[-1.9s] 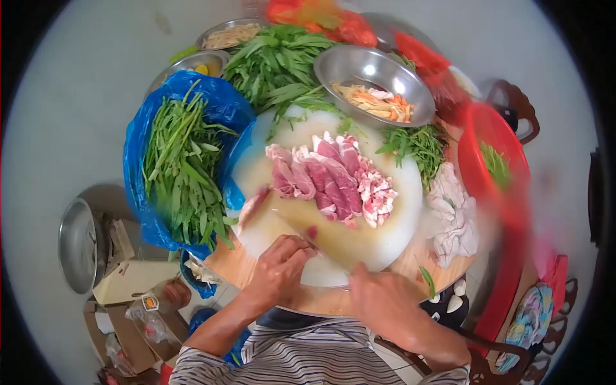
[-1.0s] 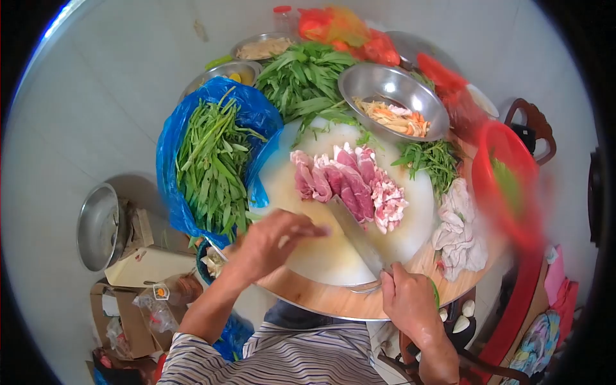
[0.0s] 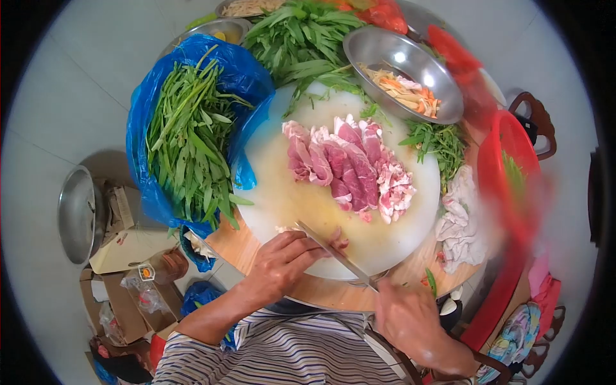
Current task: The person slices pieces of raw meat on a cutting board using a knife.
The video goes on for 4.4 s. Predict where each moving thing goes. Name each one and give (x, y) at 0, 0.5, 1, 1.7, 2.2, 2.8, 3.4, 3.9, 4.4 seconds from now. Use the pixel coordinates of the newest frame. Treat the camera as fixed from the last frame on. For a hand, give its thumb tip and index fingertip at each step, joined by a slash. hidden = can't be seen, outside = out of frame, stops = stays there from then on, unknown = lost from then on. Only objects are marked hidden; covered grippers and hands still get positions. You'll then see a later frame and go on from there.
steel cleaver: (337, 254) (325, 248) (300, 225) (310, 229) (331, 253) (314, 207) (316, 240) (308, 236) (296, 224)
short strip of raw meat: (313, 245) (312, 242) (304, 234) (308, 237) (308, 237) (311, 237) (308, 237) (305, 237) (302, 234)
right hand: (381, 303)/(387, 297) (369, 289)/(377, 287) (348, 267)/(354, 265) (355, 277)/(364, 274) (371, 298)/(378, 290) (351, 254)/(358, 249) (361, 289)/(368, 284) (351, 281)/(363, 279) (339, 271)/(348, 266)

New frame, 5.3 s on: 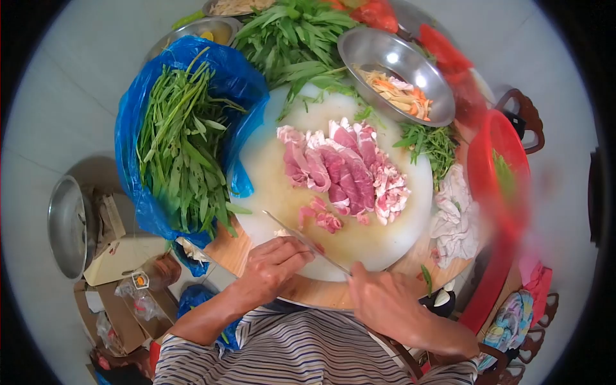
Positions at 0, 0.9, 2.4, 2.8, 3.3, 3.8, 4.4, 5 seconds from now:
steel cleaver: (308, 244) (308, 248) (316, 247) (313, 245) (322, 257) (290, 226) (305, 233) (307, 249)
left hand: (297, 270)/(310, 253) (292, 266)/(302, 256) (293, 260)/(299, 252) (291, 264)/(302, 250) (288, 262)/(298, 254) (288, 263)/(300, 253) (289, 256)/(299, 252) (286, 262)/(295, 253)
right hand: (355, 287)/(365, 283) (350, 291)/(360, 289) (356, 288)/(366, 287) (355, 287)/(365, 286) (362, 298)/(372, 295) (338, 277)/(341, 270) (345, 280)/(357, 281) (356, 299)/(362, 291)

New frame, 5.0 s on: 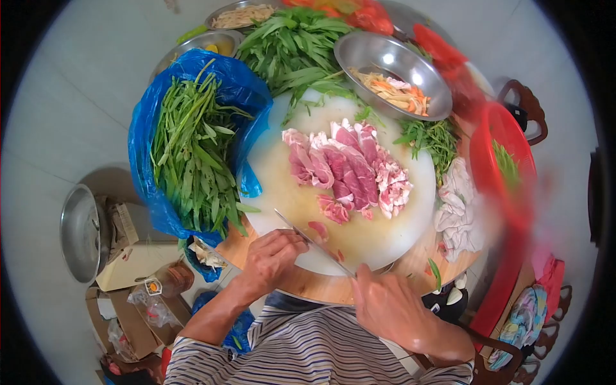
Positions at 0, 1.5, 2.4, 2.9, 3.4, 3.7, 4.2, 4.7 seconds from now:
steel cleaver: (314, 243) (313, 244) (289, 217) (366, 224) (391, 210) (396, 211) (334, 248) (361, 220)
long fatty strip of raw meat: (305, 160) (305, 160) (305, 160) (305, 160) (305, 160) (311, 148) (286, 158) (299, 191)
left hand: (294, 257)/(302, 247) (290, 253)/(298, 244) (292, 251)/(300, 249) (323, 229)/(329, 219) (335, 194)/(331, 167) (321, 185)/(326, 154) (271, 152)/(261, 129) (306, 236)/(292, 214)
right hand: (363, 291)/(369, 283) (348, 286)/(361, 287) (321, 254)/(331, 253) (389, 279)/(397, 278) (408, 263)/(413, 270) (413, 262)/(415, 267) (373, 287)/(384, 286) (393, 257)/(401, 261)

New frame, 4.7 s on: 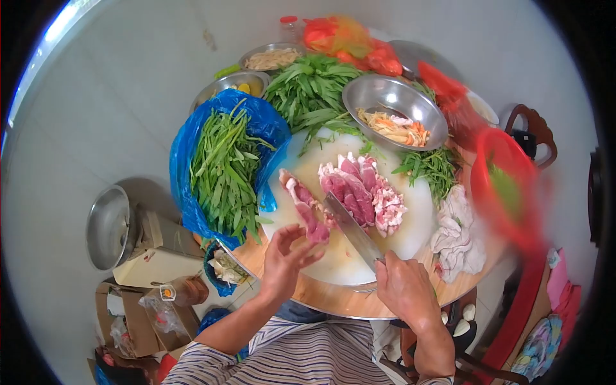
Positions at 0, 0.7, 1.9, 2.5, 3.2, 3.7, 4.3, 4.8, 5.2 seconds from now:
steel cleaver: (354, 232) (354, 239) (333, 226) (354, 264) (354, 247) (361, 254) (374, 246) (357, 259) (351, 252)
left hand: (308, 243)/(299, 226) (304, 237)/(308, 221) (329, 264)/(339, 259) (328, 272)/(337, 261) (330, 251)/(332, 243) (320, 253)/(324, 247) (325, 262)/(336, 249) (321, 269)/(334, 260) (324, 268)/(335, 258)
right hand: (380, 265)/(390, 270) (378, 271)/(389, 277) (361, 261)/(370, 264) (381, 298)/(391, 301) (377, 284)/(388, 284) (385, 290)/(392, 293) (397, 285)/(402, 285) (381, 298)/(389, 300) (374, 292)/(384, 292)

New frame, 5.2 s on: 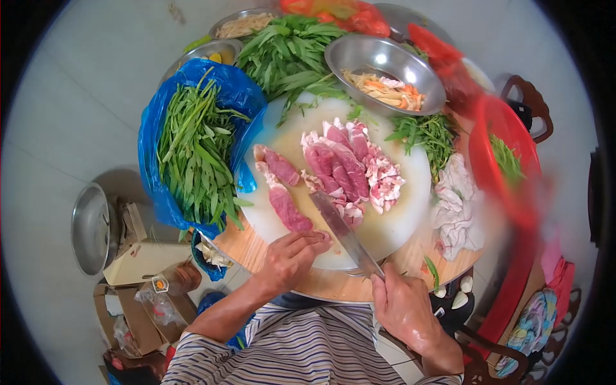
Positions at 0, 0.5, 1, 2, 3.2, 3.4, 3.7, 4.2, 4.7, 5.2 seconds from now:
steel cleaver: (345, 234) (335, 238) (330, 233) (337, 247) (329, 229) (347, 219) (335, 223) (315, 208) (340, 225) (346, 230)
long fatty strip of raw meat: (279, 193) (280, 193) (280, 193) (279, 192) (280, 193) (279, 194) (279, 194) (277, 190) (278, 197) (281, 211)
left hand: (315, 253)/(326, 243) (316, 254)/(325, 242) (313, 259)/(328, 242) (312, 255)/(326, 240) (304, 242)/(306, 237) (307, 244)/(312, 231) (307, 260)/(317, 245) (294, 235)/(300, 223) (302, 243)/(314, 234) (268, 197)/(269, 185)
right hand: (373, 280)/(384, 278) (365, 283)/(375, 276) (368, 284)/(375, 281) (373, 295)/(379, 295) (357, 273)/(369, 275) (374, 263)/(384, 270) (364, 273)/(375, 276) (340, 262)/(348, 261) (367, 272)/(380, 275) (375, 273)/(385, 273)

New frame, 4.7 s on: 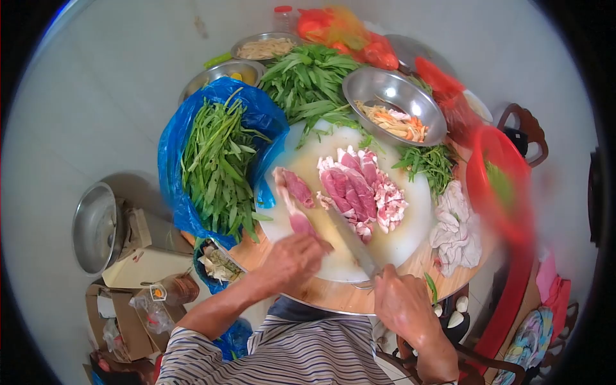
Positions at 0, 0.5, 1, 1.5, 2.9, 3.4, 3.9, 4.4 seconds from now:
steel cleaver: (352, 241) (357, 245) (355, 237) (352, 247) (336, 242) (348, 257) (338, 229) (324, 215)
long fatty strip of raw meat: (296, 214) (299, 226) (293, 223) (296, 227) (295, 224) stops
left hand: (316, 257)/(328, 248) (288, 213)/(290, 202) (331, 262)/(339, 251) (322, 266)/(338, 257) (323, 260)/(341, 249) (320, 260)/(338, 251) (318, 262)/(335, 250) (319, 267)/(334, 253)
right hand: (375, 283)/(387, 285) (383, 283)/(390, 284) (379, 275)/(388, 278) (375, 286)/(385, 286) (361, 286)/(370, 283) (376, 304)/(381, 299) (362, 271)/(369, 269) (350, 263)/(356, 254)

